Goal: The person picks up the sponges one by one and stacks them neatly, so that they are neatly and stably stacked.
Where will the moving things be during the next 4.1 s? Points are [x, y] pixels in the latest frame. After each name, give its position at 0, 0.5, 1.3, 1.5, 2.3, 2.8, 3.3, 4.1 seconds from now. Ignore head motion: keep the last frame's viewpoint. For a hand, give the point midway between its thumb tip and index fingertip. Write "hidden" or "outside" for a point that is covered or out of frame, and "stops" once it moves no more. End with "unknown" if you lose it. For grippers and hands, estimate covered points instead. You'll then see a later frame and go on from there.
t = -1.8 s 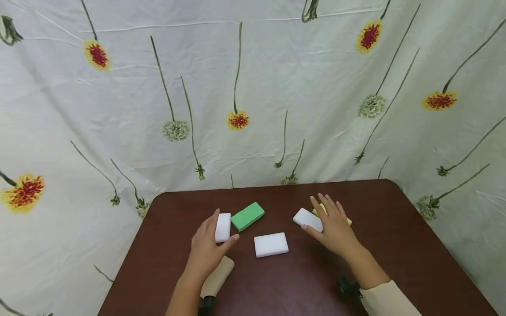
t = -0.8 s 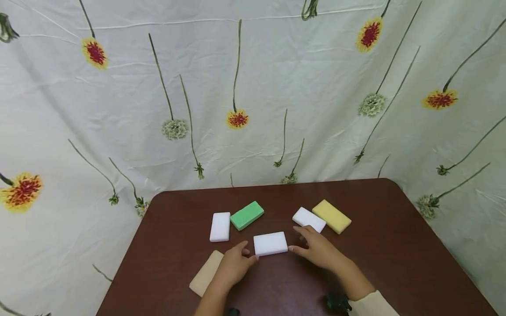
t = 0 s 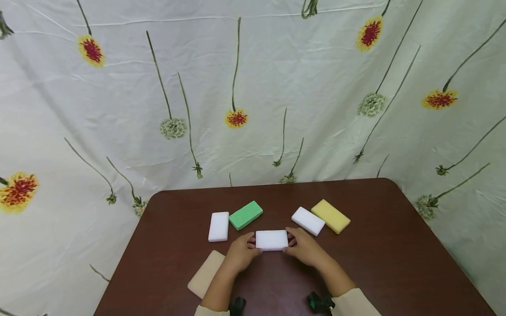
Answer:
right hand: [274, 238] [275, 237] [276, 236] [276, 236] [292, 236] [307, 233] [313, 229] [308, 229]

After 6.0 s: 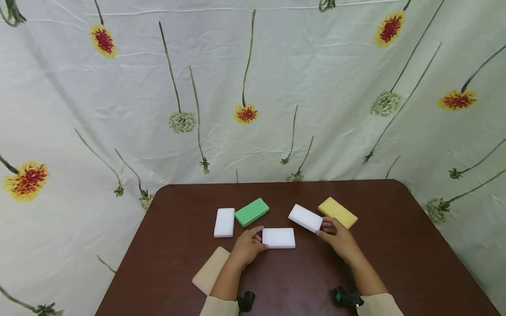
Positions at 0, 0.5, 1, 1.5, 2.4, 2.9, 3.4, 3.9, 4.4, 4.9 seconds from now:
white sponge: [305, 218] [295, 224] [287, 231] [281, 234] stops
right hand: [309, 224] [299, 228] [290, 232] [286, 233] [283, 234] stops

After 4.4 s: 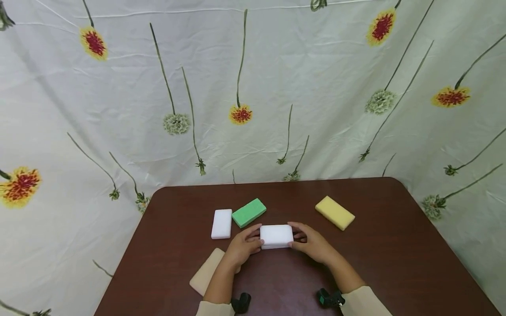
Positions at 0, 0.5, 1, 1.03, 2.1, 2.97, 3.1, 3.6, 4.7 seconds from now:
right hand: [278, 232] [278, 232] [279, 231] [280, 231] [297, 215] [316, 211] [320, 210] [332, 211] [336, 218]

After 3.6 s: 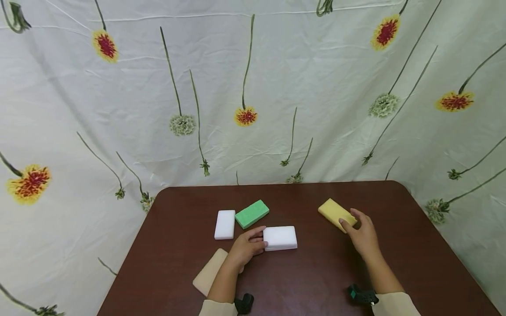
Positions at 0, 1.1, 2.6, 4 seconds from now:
yellow sponge: [338, 214] [338, 215] [333, 215] [318, 218]
right hand: [336, 213] [339, 221] [335, 223] [321, 223]

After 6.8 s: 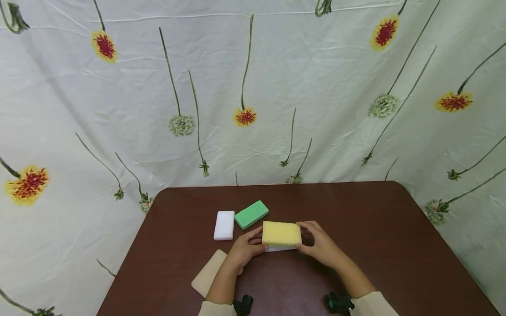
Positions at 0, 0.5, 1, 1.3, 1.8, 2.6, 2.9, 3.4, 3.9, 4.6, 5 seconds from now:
left hand: [256, 236] [256, 236] [255, 238] [255, 238] [256, 239] [255, 231] [255, 231] [251, 231] [239, 226] [223, 231] [214, 243]

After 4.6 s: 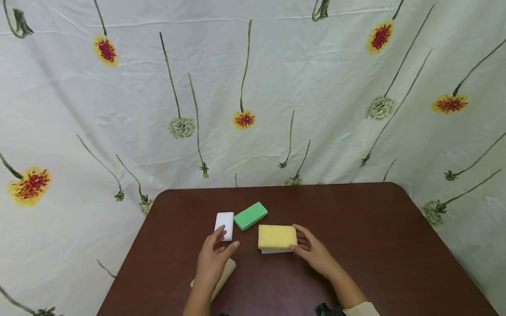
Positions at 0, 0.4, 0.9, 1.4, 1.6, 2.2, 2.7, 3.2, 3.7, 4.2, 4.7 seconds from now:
beige sponge: [221, 277] [221, 277] [221, 277] [209, 277] [208, 277] [207, 274] [207, 271] [208, 270] [210, 269] [209, 262] [214, 252]
left hand: [222, 232] [214, 243] [208, 256] [203, 261] [201, 264] [198, 270] [197, 271] [199, 271] [197, 271] [194, 266] [196, 256]

